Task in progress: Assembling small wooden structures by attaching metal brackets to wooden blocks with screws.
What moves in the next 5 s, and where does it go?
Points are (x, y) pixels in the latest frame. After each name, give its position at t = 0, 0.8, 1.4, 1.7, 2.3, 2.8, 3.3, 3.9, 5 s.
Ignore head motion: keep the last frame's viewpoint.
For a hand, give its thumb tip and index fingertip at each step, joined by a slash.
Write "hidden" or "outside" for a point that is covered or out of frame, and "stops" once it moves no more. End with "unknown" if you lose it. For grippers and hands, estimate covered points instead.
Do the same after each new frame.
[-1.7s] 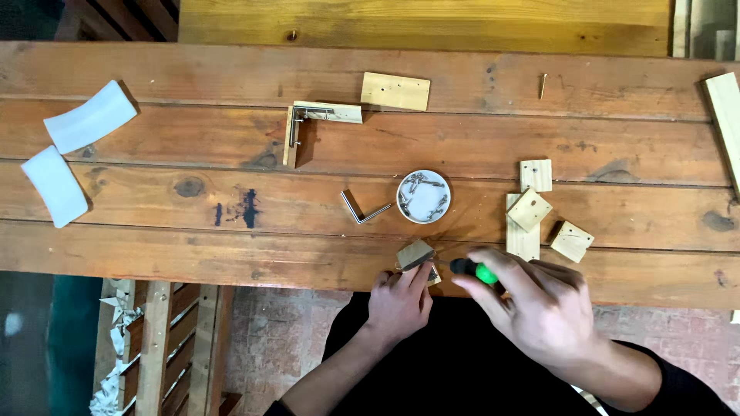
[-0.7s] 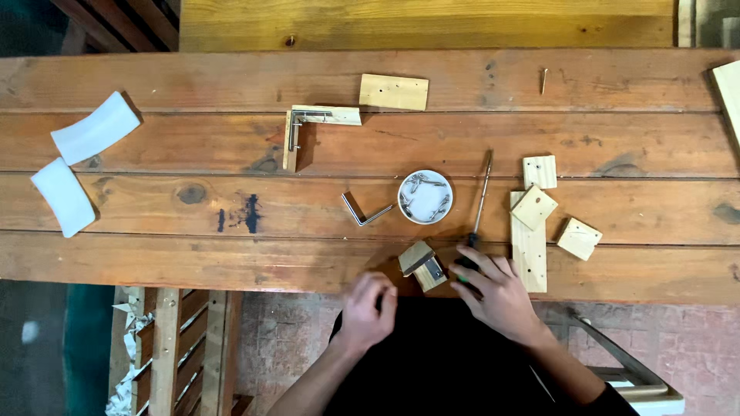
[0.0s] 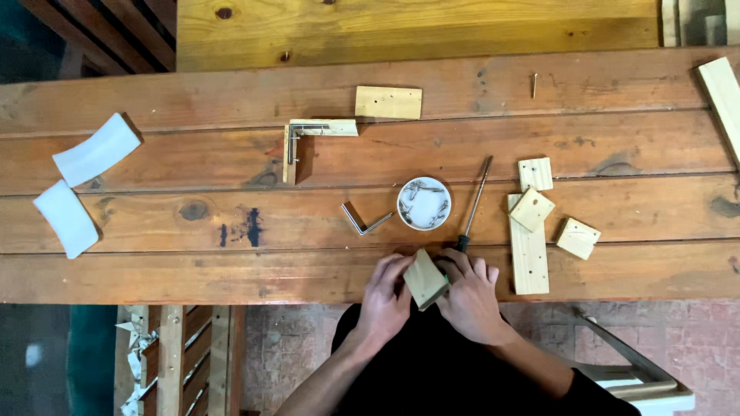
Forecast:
L-shaped wooden assembly with metal bracket: (425, 280) (419, 259) (358, 212) (323, 176) (304, 150) (328, 142) stops
small square wooden block with holes and a knot: (531, 209) (531, 209) (531, 209) (531, 209) (531, 209) (531, 209) (531, 209) (531, 209) (511, 196)
left hand: (408, 280)/(414, 259) (394, 292)/(415, 253) (357, 227)/(355, 208) (324, 198)/(319, 174) (302, 191)/(311, 179) (386, 220)/(377, 187) (473, 250)/(464, 207) (509, 235)/(503, 204) (511, 217)/(498, 192)
right hand: (434, 290)/(439, 268) (444, 258)/(444, 240) (379, 206)/(380, 197) (339, 172)/(341, 163) (330, 151)/(333, 143) (394, 204)/(396, 187) (465, 245)/(473, 214) (496, 241)/(504, 213) (526, 233)/(533, 215)

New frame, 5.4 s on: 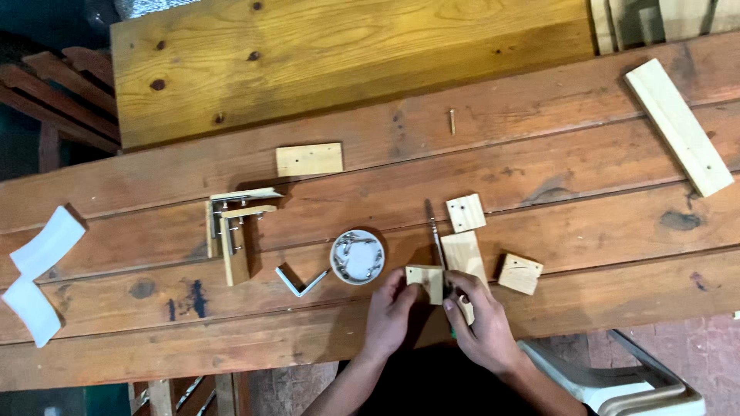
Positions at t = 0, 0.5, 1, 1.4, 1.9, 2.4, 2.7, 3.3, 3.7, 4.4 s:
small square wooden block with holes and a knot: (424, 283) (373, 294) (367, 287) (372, 300) (372, 300) (372, 300) (375, 308) (379, 322) (367, 319) (365, 322)
small square pale wooden block with holes: (466, 213) (466, 213) (466, 213) (466, 213) (475, 216) (466, 250) (422, 290) (397, 299) (405, 290) (405, 290)
metal L-bracket: (298, 290) (298, 290) (298, 290) (298, 290) (298, 290) (298, 290) (298, 290) (298, 290) (298, 290) (315, 280)
left hand: (414, 285)/(417, 284) (364, 294)/(366, 290) (368, 302)/(373, 282) (433, 286)/(435, 275) (464, 257)/(457, 226) (443, 266)/(438, 253) (406, 298)/(407, 281) (388, 325)/(369, 297) (379, 326)/(360, 298) (334, 278)/(328, 281)
right hand: (449, 301)/(445, 277) (385, 315)/(380, 298) (389, 312)/(385, 293) (442, 294)/(439, 286) (474, 251)/(481, 231) (467, 278)/(481, 250) (440, 292)/(431, 274) (418, 291)/(408, 278) (423, 298)/(420, 281) (406, 300)/(414, 284)

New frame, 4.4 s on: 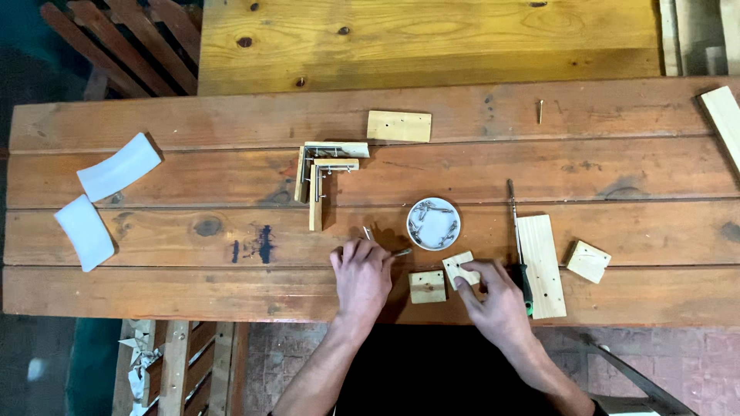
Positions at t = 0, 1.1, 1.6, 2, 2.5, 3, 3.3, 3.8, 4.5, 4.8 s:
small square pale wooden block with holes: (460, 270) (458, 262) (458, 262) (458, 262) (462, 273) (474, 282) (464, 285) (461, 285) (472, 274) (474, 262)
metal L-bracket: (379, 250) (438, 275) (440, 275) (443, 273) stops
left hand: (387, 255)/(381, 258) (421, 285)/(421, 278) (420, 287)/(419, 276) (434, 294)/(426, 276) (435, 301)/(430, 275) stops
right hand: (459, 281)/(465, 268) (451, 289)/(447, 270) (450, 287)/(446, 268) (449, 286)/(444, 267) (470, 290)/(462, 249) (464, 289)/(475, 272) (460, 296)/(465, 270) (449, 308)/(456, 265) (466, 288)/(462, 266) (473, 274)/(488, 250)

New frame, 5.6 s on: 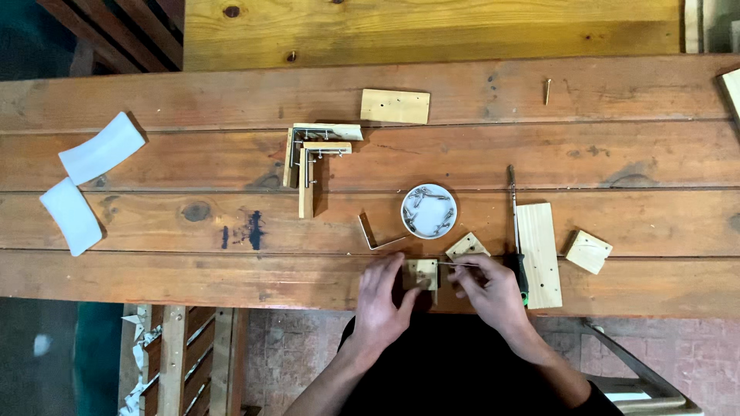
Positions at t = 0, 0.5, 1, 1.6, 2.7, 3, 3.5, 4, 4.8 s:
metal L-bracket: (441, 267) (424, 266) (422, 270) (423, 264) (420, 264) (419, 263) (419, 265) (423, 265) (430, 270)
left hand: (413, 286)/(401, 254) (414, 275)/(413, 258) (406, 269)/(408, 257) (406, 271)/(408, 257) (403, 280)/(403, 256) (399, 284)/(393, 261) (408, 284)/(400, 267) (405, 273)/(404, 254) (438, 280)/(415, 260)
right hand: (456, 272)/(451, 261) (437, 269)/(432, 255) (433, 280)/(432, 261) (432, 278)/(432, 263) (432, 280)/(430, 267) (431, 284)/(433, 267) (431, 285)/(433, 268) (429, 292)/(437, 276) (455, 272)/(454, 251)

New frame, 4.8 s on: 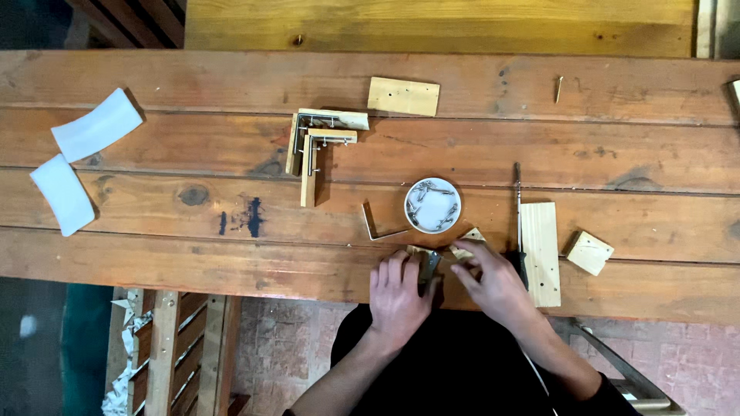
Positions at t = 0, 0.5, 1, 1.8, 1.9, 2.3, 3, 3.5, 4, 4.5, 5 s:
small square pale wooden block with holes: (468, 244) (470, 249) (470, 249) (470, 249) (470, 249) (470, 249) (470, 249) (467, 251) (452, 287) (442, 290) (462, 280)
metal L-bracket: (431, 265) (433, 285) (440, 269) (427, 274) (427, 274) (426, 274) (435, 278) stops
left hand: (439, 275)/(416, 254) (423, 277)/(437, 260) (420, 277)/(429, 257) (406, 276)/(409, 265) (406, 275)/(409, 265) (404, 274)/(408, 268) (417, 296)/(429, 275) stops
right hand: (456, 267)/(455, 247) (440, 302)/(432, 280) (451, 287)/(449, 266) (437, 282)/(429, 266) (437, 283)/(429, 267) (437, 285)/(430, 272) (437, 286)/(432, 270) (466, 273)/(467, 235) (440, 302)/(448, 266) (434, 312)/(444, 269) (471, 280)/(467, 268)

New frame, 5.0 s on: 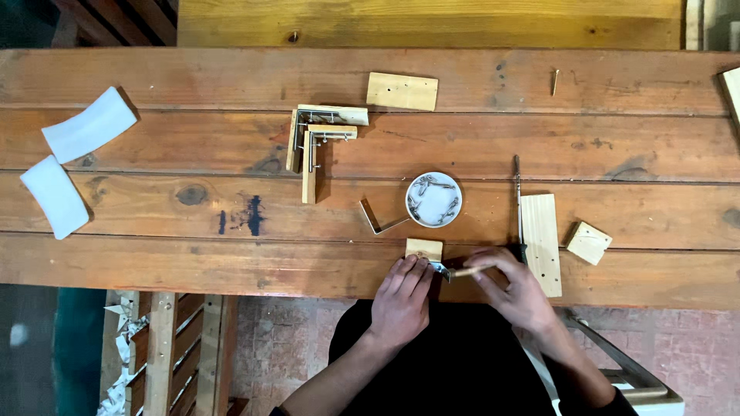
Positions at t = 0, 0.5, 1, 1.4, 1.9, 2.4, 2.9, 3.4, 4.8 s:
small square wooden block with holes and a knot: (424, 251) (424, 251) (424, 251) (424, 251) (424, 251) (424, 251) (424, 251) (425, 250) (429, 265)
small square pale wooden block with holes: (466, 272) (464, 270) (447, 261) (447, 261) (446, 259) (447, 257) (447, 258) (448, 257) (464, 263)
metal L-bracket: (439, 268) (438, 267) (439, 267) (438, 267) (438, 267) (437, 267) (438, 266) (438, 266) (462, 282)
left hand: (424, 290)/(432, 266) (424, 291)/(432, 266) (422, 289)/(432, 266) (422, 288)/(431, 266) (420, 287)/(429, 267) (418, 287)/(430, 267) (419, 289)/(432, 266) (415, 287)/(430, 267) (439, 271)/(431, 268)
right hand: (475, 272)/(470, 260) (484, 272)/(472, 276) (447, 290)/(444, 244) (448, 285)/(447, 250) (440, 281)/(444, 252) (440, 279)/(445, 242) (439, 269)/(445, 243) (436, 270)/(443, 243) (442, 280)/(467, 253)

